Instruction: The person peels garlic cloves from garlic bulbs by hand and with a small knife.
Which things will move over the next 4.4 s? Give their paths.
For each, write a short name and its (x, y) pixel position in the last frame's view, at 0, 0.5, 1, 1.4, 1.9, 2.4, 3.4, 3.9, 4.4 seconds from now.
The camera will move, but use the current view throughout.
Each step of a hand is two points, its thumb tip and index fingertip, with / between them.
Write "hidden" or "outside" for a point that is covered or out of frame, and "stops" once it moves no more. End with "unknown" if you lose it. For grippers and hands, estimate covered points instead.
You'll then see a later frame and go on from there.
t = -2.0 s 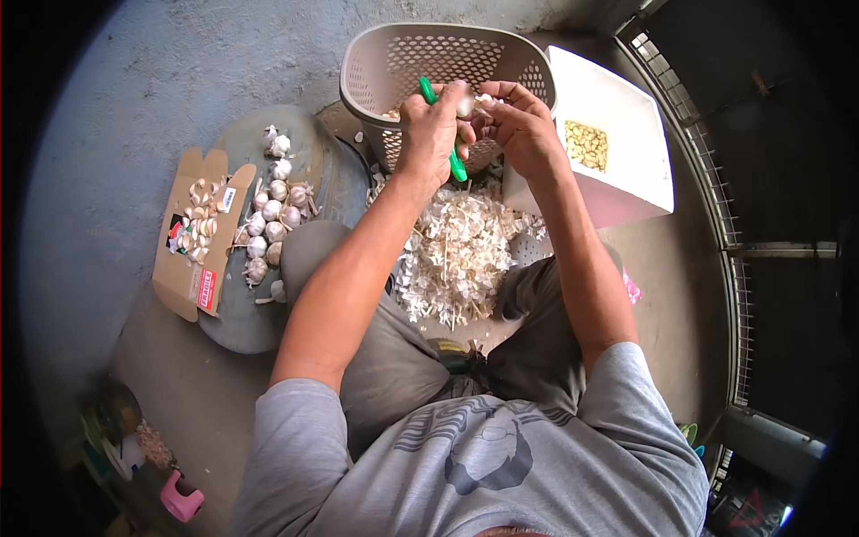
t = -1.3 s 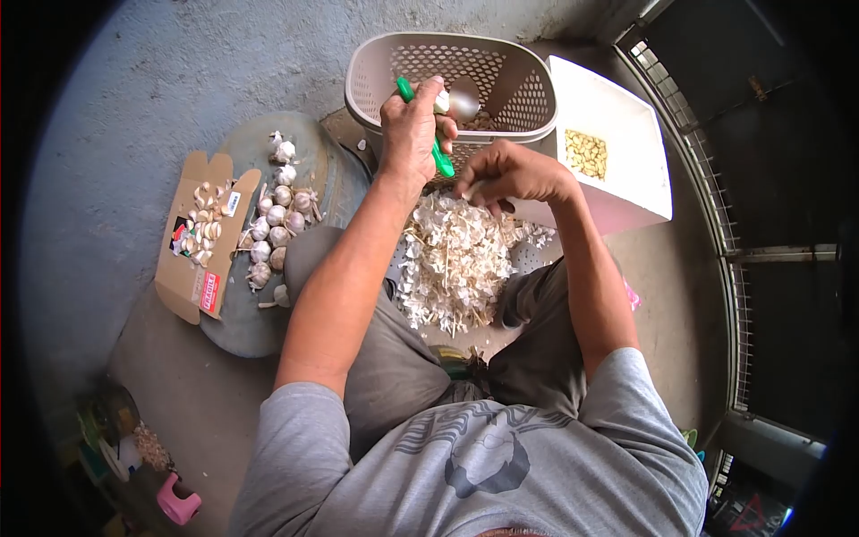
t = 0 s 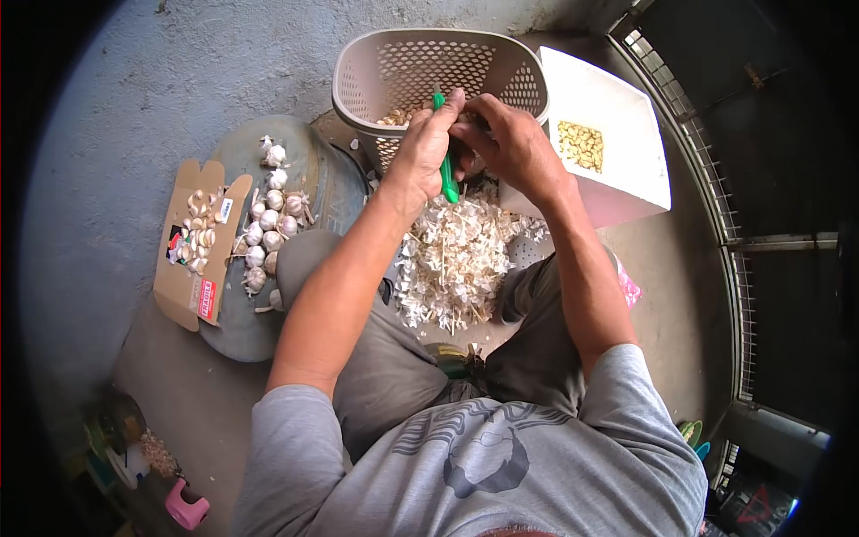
green utility knife: (444, 144) (440, 148) (440, 142) (440, 141) (452, 128) (442, 140) (429, 134) (438, 137) (430, 135)
partly split garlic bulb: (460, 124) (454, 122) (461, 111) (474, 110) (485, 114) (468, 123) (456, 123) (461, 127) (451, 124)
left hand: (455, 87)/(467, 122) (445, 92)/(455, 123) (445, 92)/(456, 114) (461, 102)/(470, 115) (477, 108)/(481, 117) (467, 105)/(468, 116) (458, 97)/(460, 109) (469, 88)/(469, 116) (443, 82)/(449, 121)
right hand: (459, 129)/(469, 115) (447, 124)/(460, 120) (475, 87)/(466, 105) (485, 98)/(475, 95) (492, 95)/(479, 101) (505, 87)/(503, 72) (510, 132)/(500, 132) (458, 118)/(463, 129) (453, 106)/(464, 123)

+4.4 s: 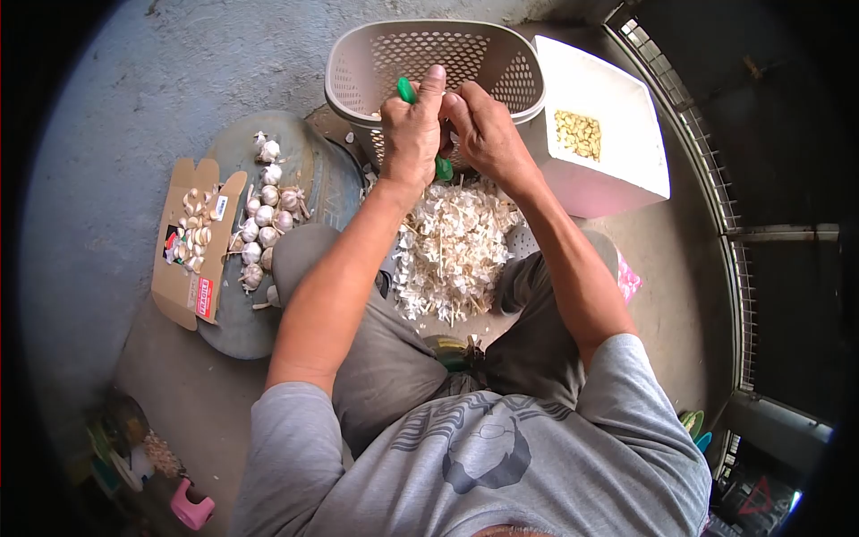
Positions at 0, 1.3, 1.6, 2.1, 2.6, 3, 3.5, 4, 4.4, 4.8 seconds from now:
green utility knife: (423, 125) (423, 104) (421, 99) (428, 125) (431, 130) (433, 132) (422, 124) (432, 126) (426, 127) (428, 117)
partly split garlic bulb: (444, 113) (454, 107) (455, 104) (454, 116) (450, 112) (460, 103) (450, 101) (469, 90) (451, 103) (458, 96)
left hand: (435, 71)/(442, 110) (452, 76)/(449, 108) (450, 72)/(455, 99) (452, 87)/(448, 105) (441, 71)/(454, 108) (452, 82)/(459, 102) (444, 86)/(445, 92) (469, 104)/(464, 103) (446, 88)/(449, 96) (448, 84)/(454, 90)
right hand: (446, 94)/(458, 112) (456, 90)/(463, 101) (468, 83)/(457, 99) (465, 91)/(459, 104) (480, 84)/(482, 68) (466, 94)/(464, 96) (455, 92)/(456, 95) (483, 83)/(467, 86) (456, 91)/(453, 101) (475, 78)/(456, 84)

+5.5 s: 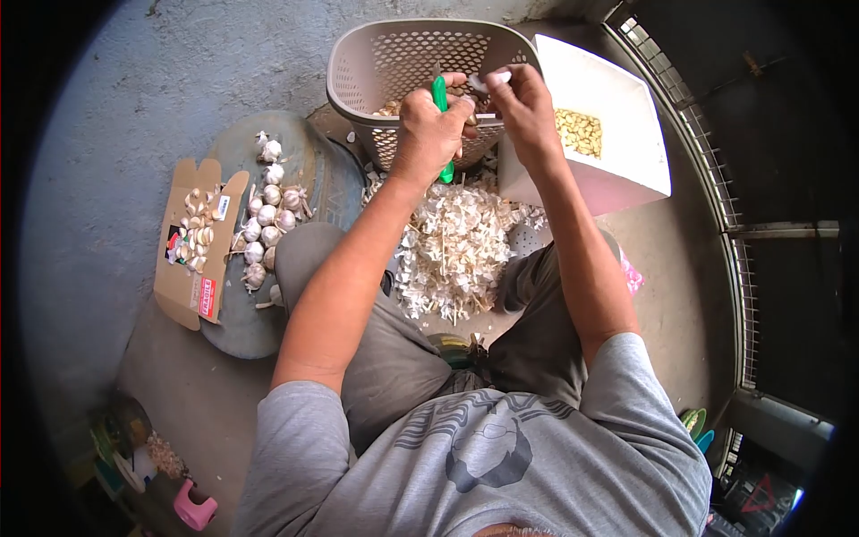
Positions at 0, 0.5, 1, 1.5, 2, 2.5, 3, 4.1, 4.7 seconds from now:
green utility knife: (443, 126) (441, 132) (431, 131) (442, 118) (433, 75) (252, 231) (253, 253) stops
left hand: (468, 101)/(473, 97) (468, 105)/(467, 102) (458, 93)/(456, 104) (455, 79)/(463, 78) (432, 66)/(451, 79) (260, 240)/(244, 243) (301, 205)/(277, 186) (501, 171)/(487, 157) (493, 239)/(490, 224)
right hand: (488, 73)/(488, 79) (497, 81)/(494, 79) (484, 96)/(477, 100) (441, 127)/(437, 96) (432, 124)/(437, 68) (639, 290)/(637, 279) (631, 346)/(629, 328) (559, 399)/(555, 393) (551, 356)/(555, 353)

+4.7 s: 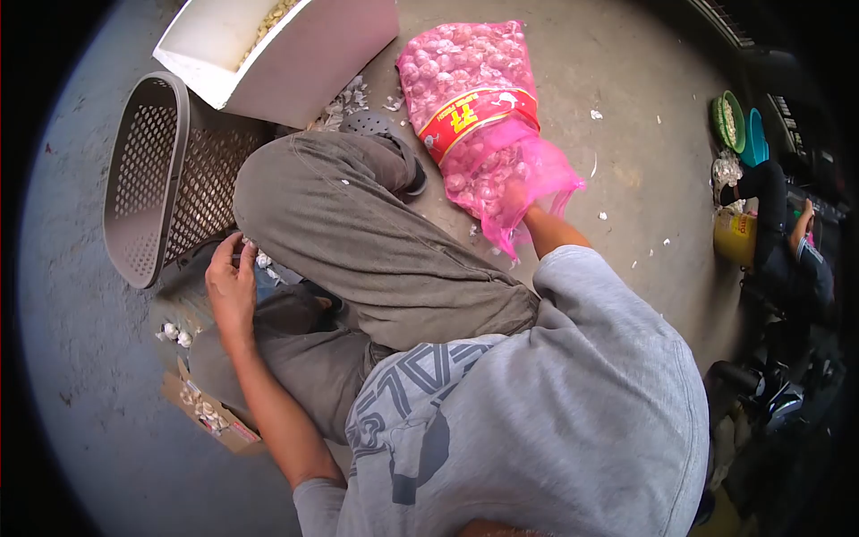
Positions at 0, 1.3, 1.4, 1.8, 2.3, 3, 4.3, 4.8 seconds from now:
whole white garlic bulb with stem: hidden (306, 243) (200, 240) (144, 259) (138, 276) (155, 271) (166, 280) (155, 295)
left hand: (247, 245)/(239, 233) (243, 269)/(235, 240) (175, 269)/(200, 228) (121, 265)/(147, 236) (114, 278)/(139, 251) (134, 272)/(148, 253) (133, 265)/(157, 252) (124, 292)/(140, 283)
right hand: (500, 182)/(504, 174) (337, 268)/(287, 205) (213, 271)/(179, 222) (148, 270)/(134, 251) (128, 268)/(134, 260) (176, 261)/(162, 266) (160, 282)/(177, 276) (182, 265)/(177, 257)

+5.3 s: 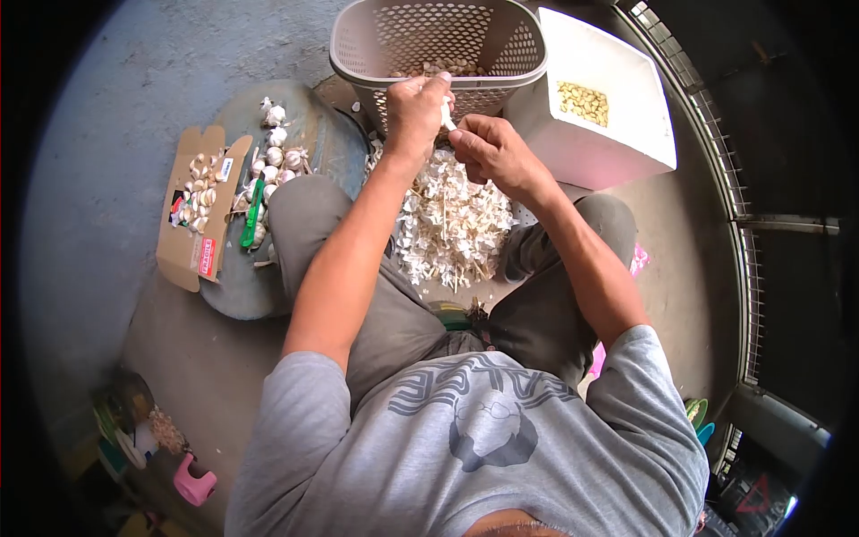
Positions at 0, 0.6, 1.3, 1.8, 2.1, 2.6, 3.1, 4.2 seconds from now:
whole white garlic bulb with stem: (442, 110) (461, 119) (464, 105) (461, 102) (453, 111) (426, 103) (440, 106) (436, 104)
left hand: (447, 75)/(451, 94) (458, 81)/(467, 98) (467, 81)/(473, 100) (457, 78)/(468, 92) (450, 88)/(460, 97) (410, 70)/(419, 74) (433, 80)/(440, 88) (428, 74)/(436, 77)
right hand: (452, 132)/(460, 150) (479, 122)/(479, 138) (479, 109)/(480, 126) (474, 107)/(468, 123) (447, 148)/(458, 150) (470, 158)/(485, 161) (443, 114)/(468, 128) (436, 127)/(450, 142)

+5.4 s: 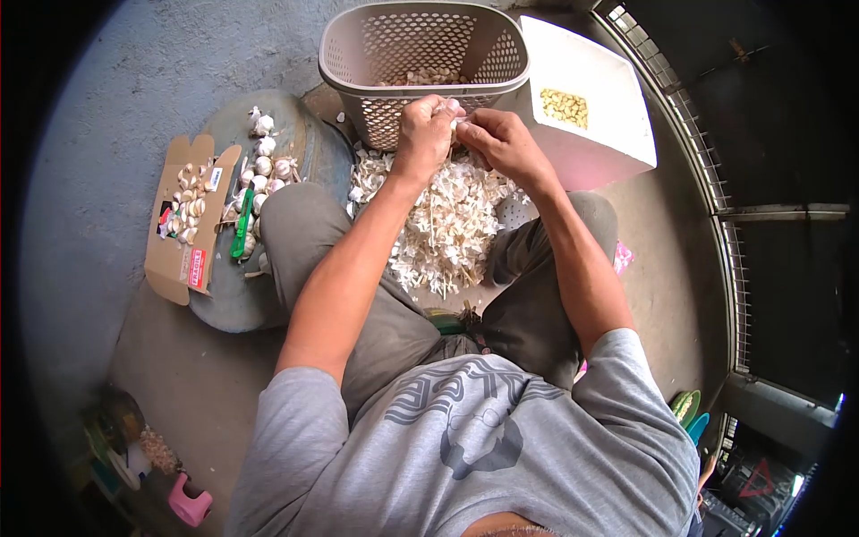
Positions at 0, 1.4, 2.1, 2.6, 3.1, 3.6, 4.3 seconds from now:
left hand: (455, 102)/(458, 113) (450, 94)/(452, 98) (431, 102)/(433, 96) (454, 95)/(457, 102) (458, 96)/(456, 97) (436, 94)/(430, 101) (465, 106)/(466, 101)
right hand: (460, 126)/(465, 137) (449, 118)/(447, 141) (482, 119)/(487, 124) (467, 126)/(477, 130) (474, 110)/(480, 110) (473, 116)/(480, 115) (480, 129)/(475, 116)

